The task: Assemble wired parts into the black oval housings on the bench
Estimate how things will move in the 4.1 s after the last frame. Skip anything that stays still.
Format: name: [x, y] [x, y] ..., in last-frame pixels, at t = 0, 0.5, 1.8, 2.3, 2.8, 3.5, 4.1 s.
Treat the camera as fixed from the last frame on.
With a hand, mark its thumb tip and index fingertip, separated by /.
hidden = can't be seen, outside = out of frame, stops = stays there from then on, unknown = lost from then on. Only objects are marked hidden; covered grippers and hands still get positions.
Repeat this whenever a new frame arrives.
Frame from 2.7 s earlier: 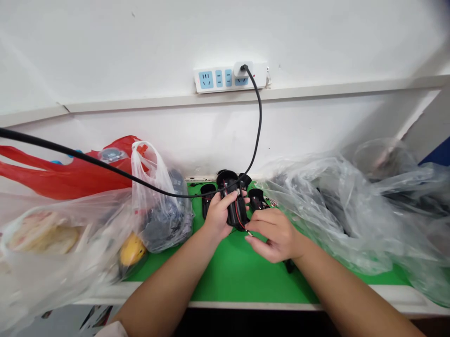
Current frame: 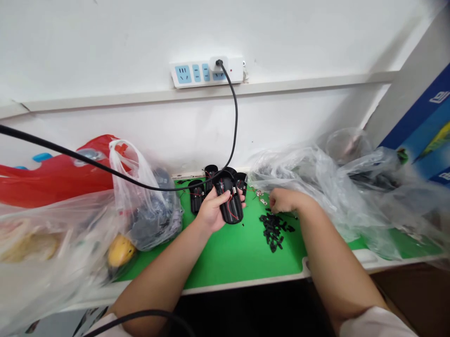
black oval housing with wires: [229, 198] [227, 199] [225, 206] stops
tiny metal contact piece: hidden hidden hidden [247, 198] [243, 187] [240, 192] [240, 196]
left hand: [232, 193]/[232, 187] [231, 191]/[230, 189] [232, 196]/[231, 196] [231, 195]/[233, 196] [233, 194]/[232, 188] [239, 198]/[231, 192] [236, 198]/[227, 192]
right hand: [277, 212]/[274, 212] [270, 213]/[270, 211] [262, 214]/[262, 213] [251, 200]/[247, 200] [246, 188]/[243, 187] [246, 193]/[240, 194] [243, 197]/[242, 198]

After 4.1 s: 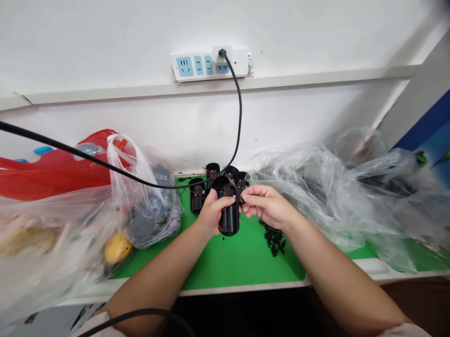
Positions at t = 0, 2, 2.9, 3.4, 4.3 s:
black oval housing with wires: [227, 206] [223, 205] [239, 214] [240, 204] [256, 236]
right hand: [244, 198]/[243, 198] [234, 210]/[231, 206] [251, 187]/[236, 184] [245, 192]/[235, 186] [245, 185]/[249, 187]

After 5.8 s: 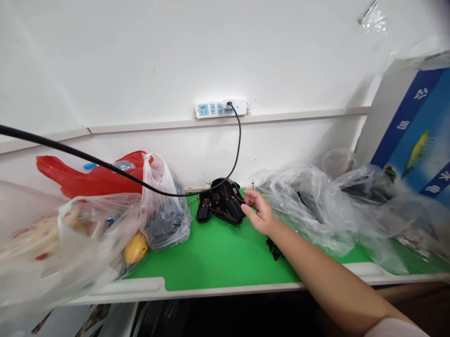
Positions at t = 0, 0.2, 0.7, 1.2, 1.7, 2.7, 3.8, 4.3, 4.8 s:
black oval housing with wires: [229, 199] [235, 198] [244, 183] [238, 188] [239, 190] [238, 195] [238, 196] [239, 197] [239, 200]
right hand: [244, 208]/[243, 194] [247, 205]/[247, 191] [251, 195]/[252, 183] [265, 182]/[261, 182] [255, 186]/[256, 189] [271, 222]/[270, 222] [256, 224]/[260, 225] [257, 219]/[257, 220] [257, 192]/[254, 187]

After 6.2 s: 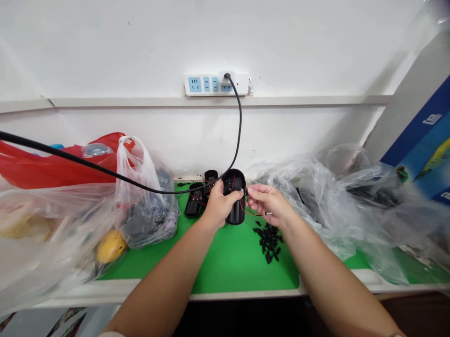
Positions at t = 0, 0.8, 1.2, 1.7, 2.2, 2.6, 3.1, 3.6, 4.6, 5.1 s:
black oval housing with wires: [235, 197] [234, 197] [231, 196] [233, 199] [241, 209] [246, 205] [250, 199] [251, 198] hidden hidden
black oval housing with wires: hidden hidden hidden hidden [216, 201] [216, 201] [216, 201] [216, 201] [210, 216] [203, 201]
left hand: [245, 192]/[236, 184] [243, 194]/[236, 179] [239, 191]/[232, 181] [240, 194]/[231, 175] [251, 204]/[247, 188] [257, 216]/[258, 196] [261, 211]/[257, 198] [255, 214]/[251, 190] unknown
right hand: [248, 191]/[246, 192] [244, 193]/[243, 194] [240, 195]/[233, 196] [243, 200]/[237, 199] [260, 183]/[250, 172] [264, 180]/[251, 177] [261, 180]/[252, 178] [274, 176]/[251, 176] [228, 223]/[223, 213] [238, 201]/[231, 199]

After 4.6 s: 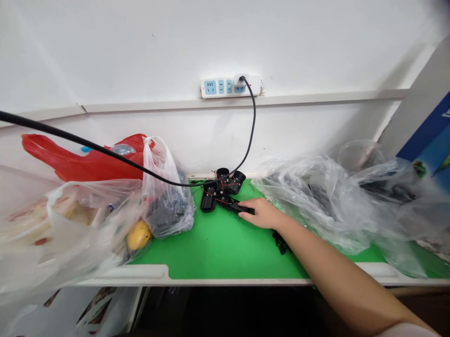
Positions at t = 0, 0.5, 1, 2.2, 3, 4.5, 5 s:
black oval housing with wires: [231, 204] [226, 189] [246, 190] [258, 180] stops
right hand: [241, 215]/[236, 206] [252, 194]/[244, 192] [250, 207]/[246, 191] [261, 181]/[259, 178] [258, 183]/[259, 187] [259, 190]/[257, 192] [258, 190]/[256, 192]

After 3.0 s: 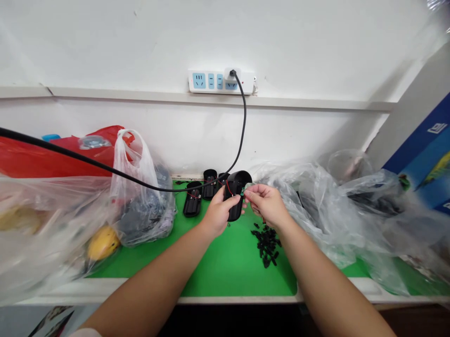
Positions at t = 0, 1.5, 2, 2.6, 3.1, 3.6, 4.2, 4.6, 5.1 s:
black oval housing with wires: [236, 194] [236, 193] [236, 194] [237, 194] [233, 192] [233, 192] [221, 192] [219, 194] [225, 203]
left hand: [242, 196]/[239, 188] [241, 196]/[237, 184] [241, 196]/[238, 185] [242, 197]/[238, 186] [238, 194]/[233, 182] [238, 194]/[234, 181] [230, 186]/[225, 182] [226, 186]/[221, 185] [235, 196]/[233, 192]
right hand: [244, 191]/[246, 195] [245, 197]/[243, 200] [245, 198]/[243, 200] [246, 198]/[244, 202] [241, 201]/[236, 197] [240, 200]/[235, 197] [240, 203]/[238, 207] [230, 216]/[229, 219] [253, 223]/[258, 223]

